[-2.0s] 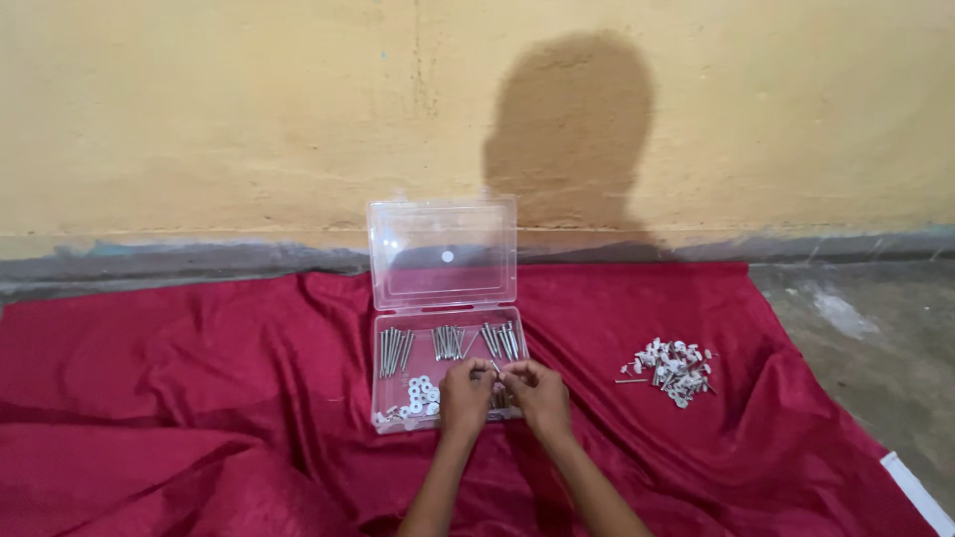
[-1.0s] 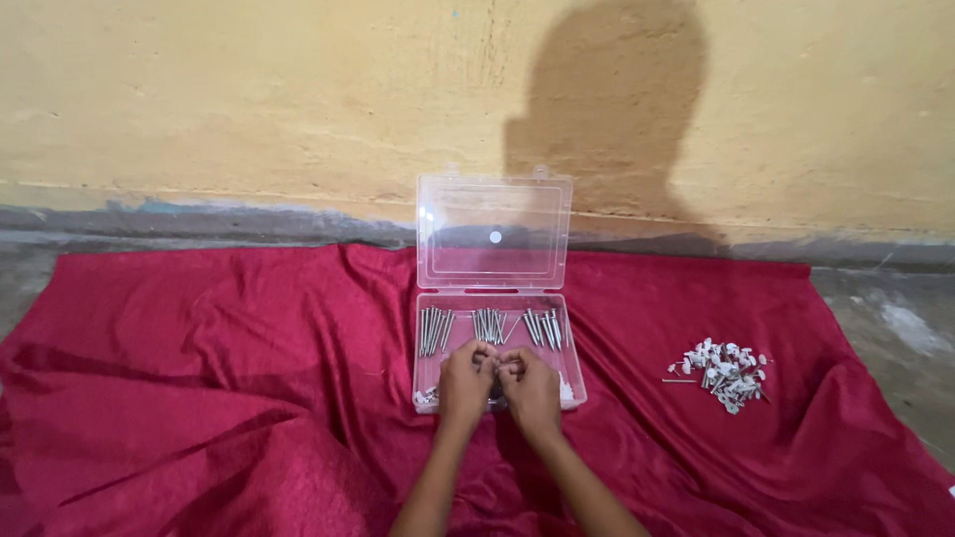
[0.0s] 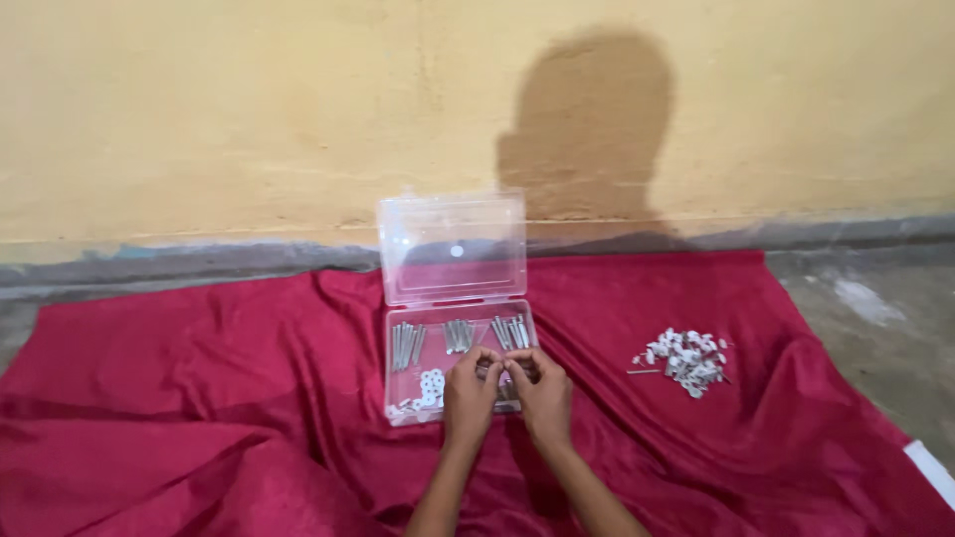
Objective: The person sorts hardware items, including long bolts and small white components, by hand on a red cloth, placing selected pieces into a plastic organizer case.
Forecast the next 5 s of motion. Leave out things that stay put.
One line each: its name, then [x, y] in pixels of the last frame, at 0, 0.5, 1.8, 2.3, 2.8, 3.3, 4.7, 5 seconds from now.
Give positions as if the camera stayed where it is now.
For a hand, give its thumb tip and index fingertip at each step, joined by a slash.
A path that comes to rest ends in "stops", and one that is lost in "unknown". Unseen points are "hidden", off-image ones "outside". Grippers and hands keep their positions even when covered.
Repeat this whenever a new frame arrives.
white flat washer: hidden hidden [706, 375] [702, 384] [695, 397] stops
left hand: [500, 365]/[498, 362] [613, 393]/[612, 388] [670, 385]/[669, 375] [664, 390]/[662, 389] [661, 405]/[658, 402] [646, 418]/[647, 420] [459, 370]/[454, 363] [450, 378]/[447, 368]
right hand: [510, 364]/[507, 360] [625, 392]/[621, 386] [676, 393]/[685, 385] [671, 398]/[677, 390] [664, 414]/[673, 410] [657, 433]/[656, 431] [477, 363]/[474, 360] [467, 377]/[472, 369]

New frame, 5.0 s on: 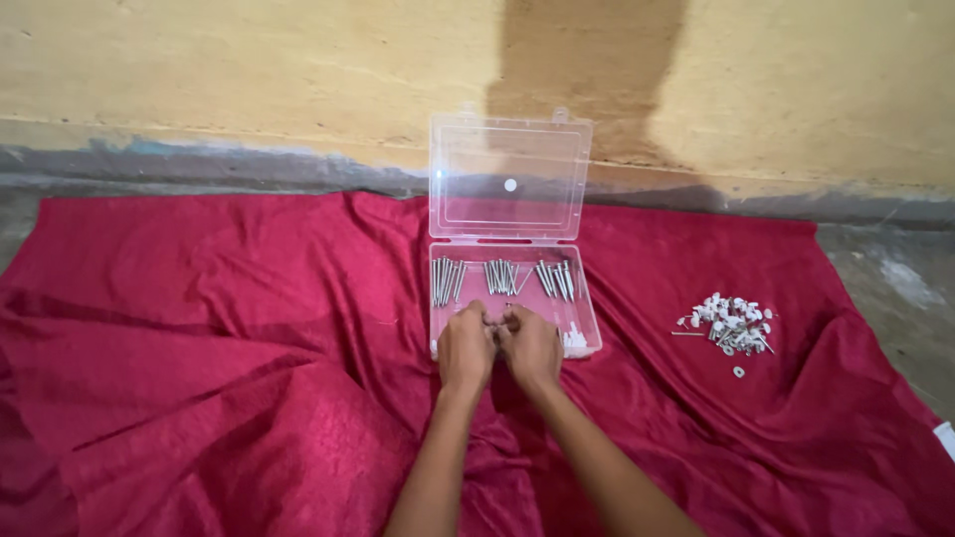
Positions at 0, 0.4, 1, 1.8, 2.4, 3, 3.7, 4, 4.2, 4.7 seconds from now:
white flat washer: [739, 371] [739, 371] [739, 371] [739, 371] [731, 372] [712, 380] [571, 331] [498, 334] [496, 335] hidden
left hand: [484, 326]/[482, 316] [484, 328]/[480, 321] [512, 317]/[513, 311] [714, 352]/[715, 344] [709, 370]/[711, 366] [687, 380]/[692, 380] [556, 327]/[555, 326] [488, 329]/[484, 320] [482, 335]/[478, 329] [541, 309]/[544, 293]
right hand: [500, 327]/[505, 320] [497, 332]/[499, 325] [521, 317]/[519, 310] [722, 356]/[721, 347] [719, 377]/[718, 368] [707, 390]/[706, 387] [568, 336]/[570, 331] [500, 330]/[501, 327] [496, 340]/[498, 339] [552, 310]/[549, 300]

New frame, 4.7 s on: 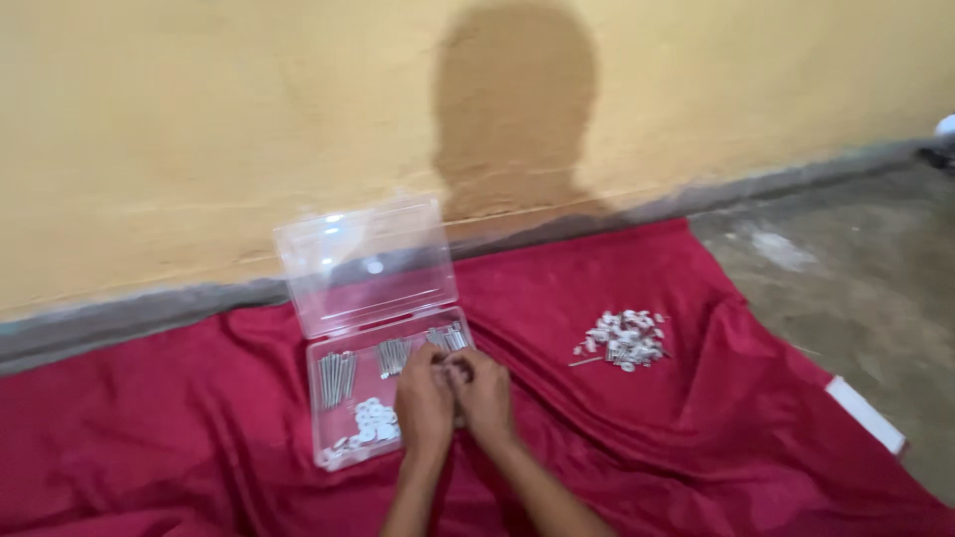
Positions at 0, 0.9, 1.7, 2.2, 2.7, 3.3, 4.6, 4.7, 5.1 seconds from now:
long steel bolt: [585, 361] [581, 353] [558, 357] [436, 351] [396, 354] hidden hidden hidden hidden
left hand: [438, 371]/[438, 352] [580, 370]/[581, 360] [545, 354]/[541, 357] [436, 347]/[433, 347] [395, 360]/[393, 352] [418, 350]/[419, 340] [625, 360]/[622, 347] stops
right hand: [451, 367]/[446, 357] [591, 362]/[588, 352] [558, 369]/[553, 359] [444, 356]/[443, 348] [404, 354]/[408, 354] [428, 346]/[428, 335] [636, 353]/[638, 339] [638, 355]/[639, 340] [644, 362]/[641, 346]

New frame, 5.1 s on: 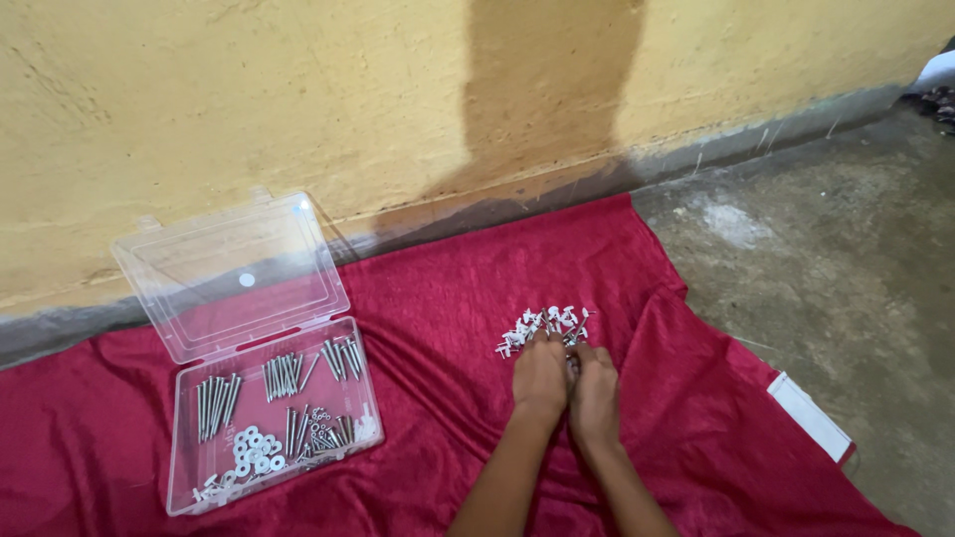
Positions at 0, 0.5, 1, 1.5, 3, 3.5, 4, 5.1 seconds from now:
left hand: [557, 360]/[553, 346] [551, 370]/[551, 359] [533, 377]/[535, 364] [422, 338]/[423, 344] [324, 398]/[323, 401] [258, 434]/[259, 437] [321, 393]/[319, 385] [541, 368]/[527, 361]
right hand: [575, 366]/[574, 346] [564, 378]/[567, 372] [542, 390]/[544, 379] [437, 364]/[434, 348] [340, 422]/[336, 408] [268, 457]/[273, 429] [333, 408]/[335, 376] [553, 382]/[542, 369]

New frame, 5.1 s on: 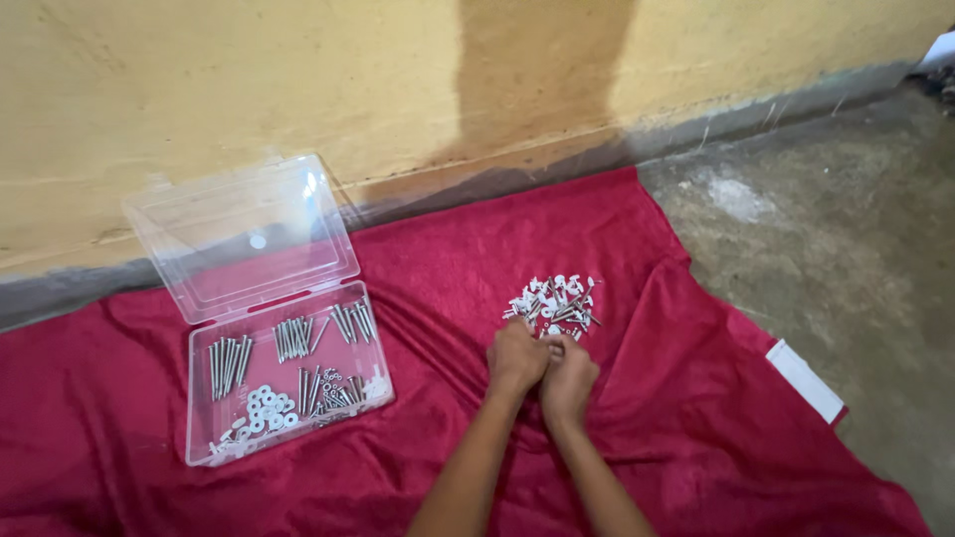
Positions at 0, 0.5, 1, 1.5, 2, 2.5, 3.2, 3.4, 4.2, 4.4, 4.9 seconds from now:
small metal screw: hidden [554, 374] [554, 374] [554, 374] [555, 378] [556, 382] [353, 371] [334, 394] hidden hidden hidden
left hand: [541, 339]/[527, 332] [442, 327]/[435, 321] [359, 368]/[353, 370] [384, 349]/[384, 348] [551, 339]/[549, 342] [543, 377]/[547, 369] [365, 360]/[367, 358] [340, 373]/[345, 374] [407, 352]/[410, 350] [488, 341]/[488, 332] [577, 346]/[582, 335]
right hand: [553, 352]/[542, 339] [450, 344]/[439, 328] [367, 381]/[360, 367] [402, 365]/[396, 342] [568, 352]/[562, 339] [563, 373]/[561, 370] [384, 359]/[386, 351] [364, 379]/[376, 372] [427, 351]/[428, 343] [500, 335]/[503, 327] [584, 348]/[576, 326]

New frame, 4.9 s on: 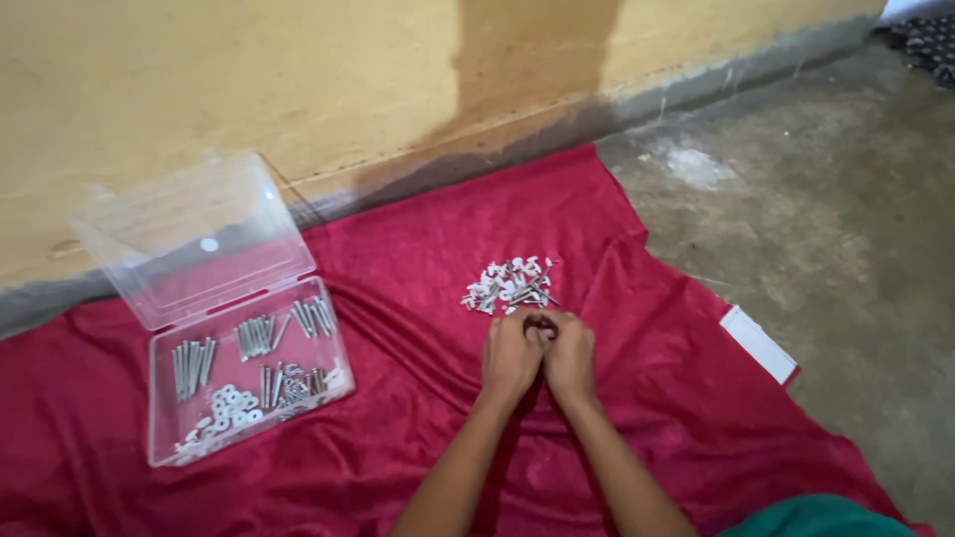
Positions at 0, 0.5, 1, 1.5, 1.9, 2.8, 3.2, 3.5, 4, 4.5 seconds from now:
white plastic wall plug: hidden hidden hidden hidden hidden [504, 349] [504, 349] [504, 349] [514, 344] [522, 341]
left hand: [532, 328]/[538, 317] [549, 323]/[531, 319] [521, 332]/[517, 319] [517, 342]/[517, 334] [489, 338]/[494, 333] [295, 381]/[302, 372] [315, 379]/[317, 374] [355, 341]/[358, 339] [492, 316]/[498, 313] [504, 328]/[509, 332]
right hand: [541, 330]/[532, 309] [542, 325]/[537, 310] [535, 336]/[534, 327] [524, 341]/[526, 339] [507, 343]/[508, 337] [314, 384]/[311, 374] [322, 383]/[320, 374] [355, 350]/[354, 339] [510, 326]/[509, 314] [531, 344]/[527, 338]

